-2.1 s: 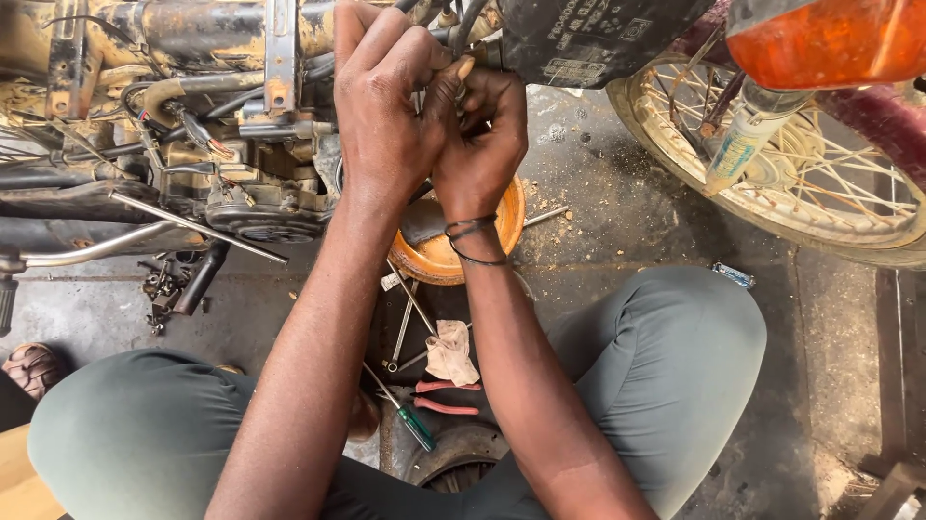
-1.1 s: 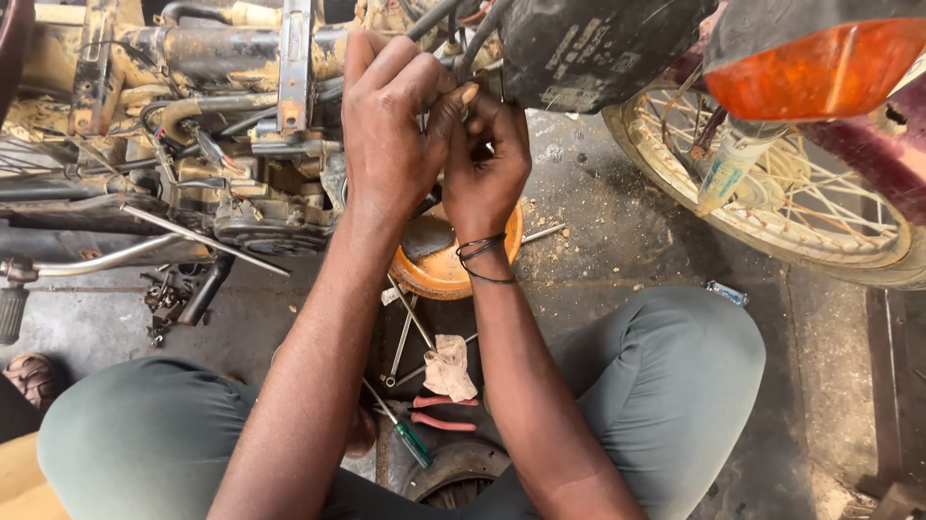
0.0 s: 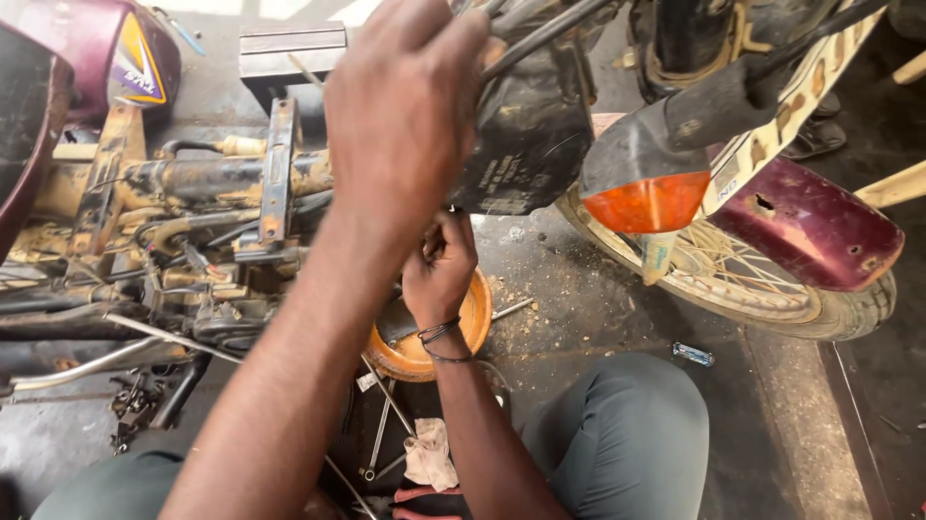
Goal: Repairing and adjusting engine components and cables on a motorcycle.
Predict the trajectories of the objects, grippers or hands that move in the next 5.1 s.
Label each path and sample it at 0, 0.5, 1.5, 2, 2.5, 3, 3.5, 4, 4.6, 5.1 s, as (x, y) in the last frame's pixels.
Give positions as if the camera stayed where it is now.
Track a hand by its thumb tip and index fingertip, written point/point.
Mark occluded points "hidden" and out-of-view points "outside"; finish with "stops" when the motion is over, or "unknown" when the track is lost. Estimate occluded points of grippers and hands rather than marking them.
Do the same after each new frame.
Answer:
red-handled pliers: (412, 504) (412, 504) (412, 504) (412, 504) (395, 496) (377, 488) (299, 379) (402, 268) (447, 297) (473, 283)
left hand: (488, 52)/(480, 27) (443, 77)/(440, 54) (402, 223)/(381, 216) unknown
right hand: (409, 223)/(419, 214) (402, 219)/(413, 208) (410, 224)/(420, 232) (353, 430)/(357, 413) (393, 512)/(398, 498) (361, 482)/(371, 473) (370, 408)/(346, 379) (440, 366)/(428, 361) (523, 348)/(466, 342) (557, 279)/(493, 293)

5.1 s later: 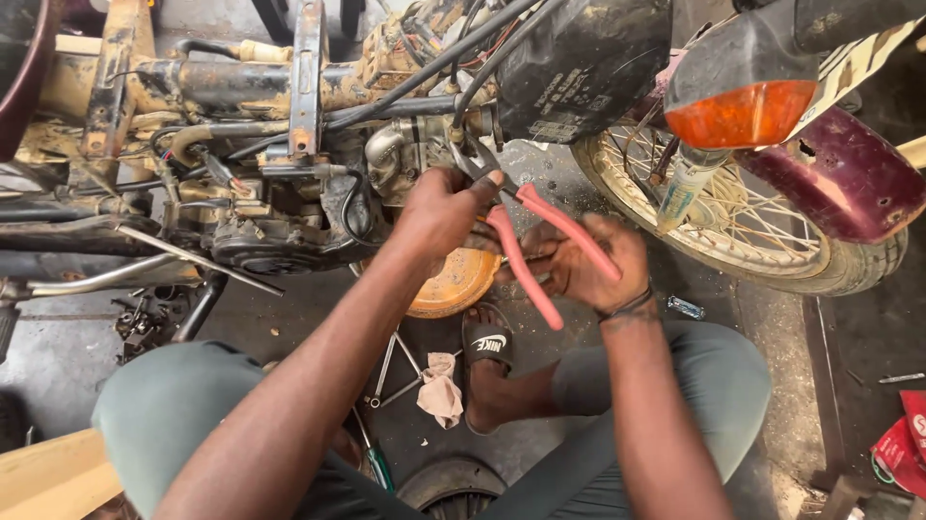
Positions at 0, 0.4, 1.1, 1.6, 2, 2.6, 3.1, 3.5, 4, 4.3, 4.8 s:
red-handled pliers: (514, 209) (504, 190) (503, 196) (483, 213) (471, 207) (464, 213) (454, 222) (410, 360) (404, 444) stops
left hand: (499, 174)/(496, 195) (488, 161)/(484, 180) (490, 163)/(490, 184) (481, 168)/(470, 196) (468, 175)/(456, 189) (465, 170)/(447, 184) (458, 178)/(441, 176) (439, 144)/(407, 134) (405, 127)/(389, 102) (394, 113)/(403, 92) (418, 109)/(403, 77)
right hand: (598, 211)/(532, 222) (572, 190)/(516, 226) (554, 221)/(486, 212) (520, 250)/(461, 217) (516, 249)/(456, 210) (481, 265)/(438, 211) (464, 277)/(435, 209) (408, 364)/(396, 353) (404, 418)/(401, 418) (373, 389)/(367, 379) (415, 378)/(422, 366)

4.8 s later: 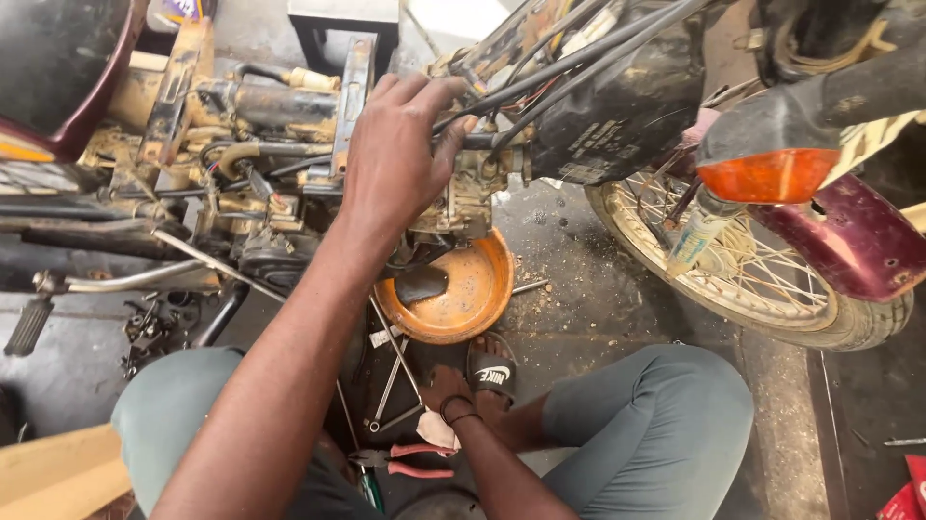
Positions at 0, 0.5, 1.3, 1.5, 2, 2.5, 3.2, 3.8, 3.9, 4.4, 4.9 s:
left hand: (470, 128)/(460, 99) (495, 119)/(489, 105) (481, 158)/(463, 127) (487, 157)/(470, 124) (486, 159)/(464, 124) (478, 157)/(462, 122) (466, 157)/(467, 124) (481, 162)/(465, 131) (483, 161)/(467, 129) stops
right hand: (421, 388)/(428, 377) (423, 417)/(425, 407) (537, 166)/(543, 169) (545, 167)/(560, 159) (550, 168)/(577, 154) (551, 172)/(559, 169) (545, 171)/(551, 176) (528, 176)/(528, 169) (526, 179)/(528, 174) (532, 183)/(530, 169) (534, 187)/(538, 166)

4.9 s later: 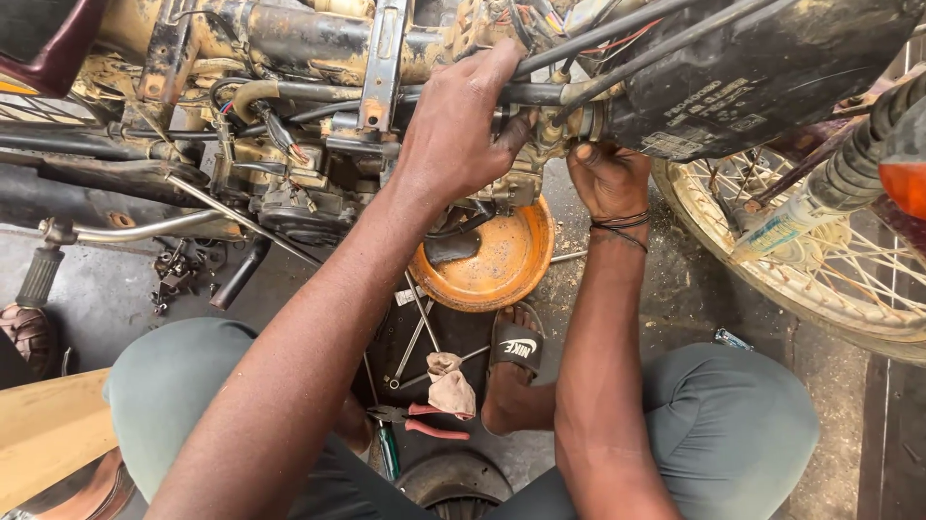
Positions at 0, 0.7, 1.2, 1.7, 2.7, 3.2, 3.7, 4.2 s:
left hand: (522, 120)/(513, 64) (526, 136)/(528, 67) (564, 165)/(575, 142) (585, 184)/(612, 142) (562, 176)/(599, 125) (575, 182)/(621, 152) (575, 176)/(606, 136) (577, 175)/(600, 134)
right hand: (583, 150)/(591, 124) (600, 148)/(622, 124) (596, 155)/(599, 131) (599, 162)/(601, 139) (610, 145)/(602, 142) (605, 159)/(603, 148) (592, 158)/(605, 164) (588, 149)/(599, 164)

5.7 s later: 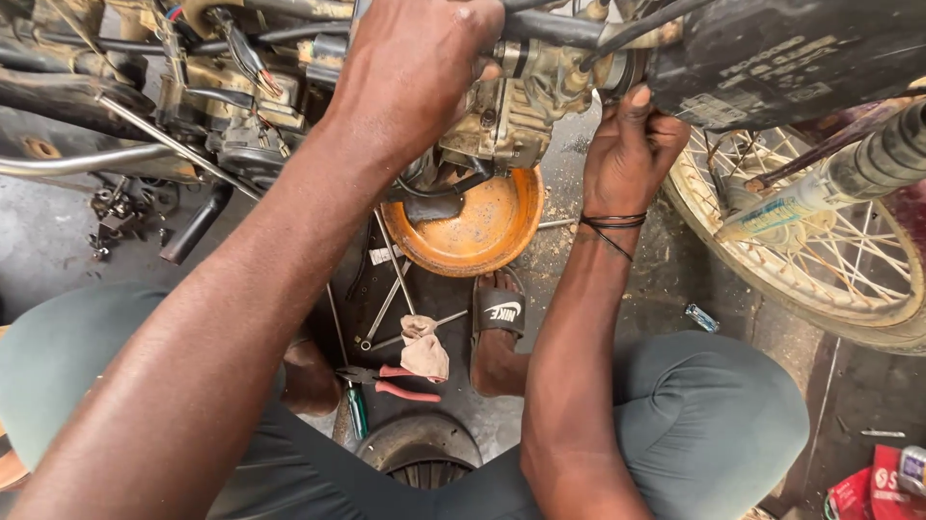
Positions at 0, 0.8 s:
left hand: (493, 65)/(471, 43) (472, 52)/(466, 38)
right hand: (639, 94)/(629, 115) (652, 99)/(654, 124)

